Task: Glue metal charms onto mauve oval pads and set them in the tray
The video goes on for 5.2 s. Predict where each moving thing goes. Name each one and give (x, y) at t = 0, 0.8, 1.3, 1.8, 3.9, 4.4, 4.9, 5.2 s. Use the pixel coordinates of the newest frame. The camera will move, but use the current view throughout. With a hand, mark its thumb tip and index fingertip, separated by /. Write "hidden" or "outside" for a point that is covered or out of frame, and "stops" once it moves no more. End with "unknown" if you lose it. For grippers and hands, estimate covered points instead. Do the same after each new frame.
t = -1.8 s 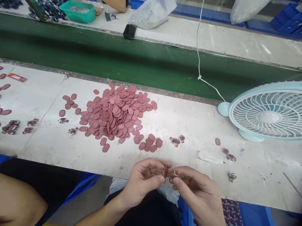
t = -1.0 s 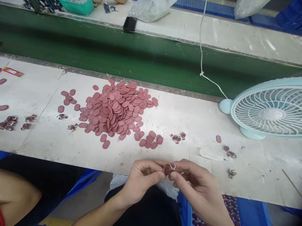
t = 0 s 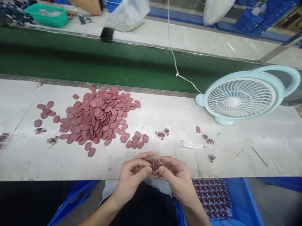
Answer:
blue tray of finished charms: (216, 201) (216, 201) (216, 201) (216, 201) hidden outside outside outside
right hand: (160, 167)/(157, 161) (239, 215)/(243, 215) (239, 206)/(244, 206) outside unknown

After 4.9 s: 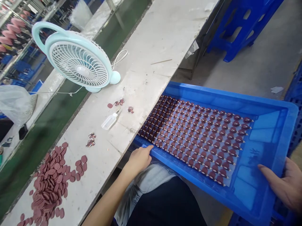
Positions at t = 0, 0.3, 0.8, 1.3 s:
blue tray of finished charms: (205, 139) (204, 139) (201, 138) (196, 138)
left hand: (147, 155)/(152, 145) (149, 155)/(155, 147) (156, 161)/(162, 152) (166, 167)/(172, 159)

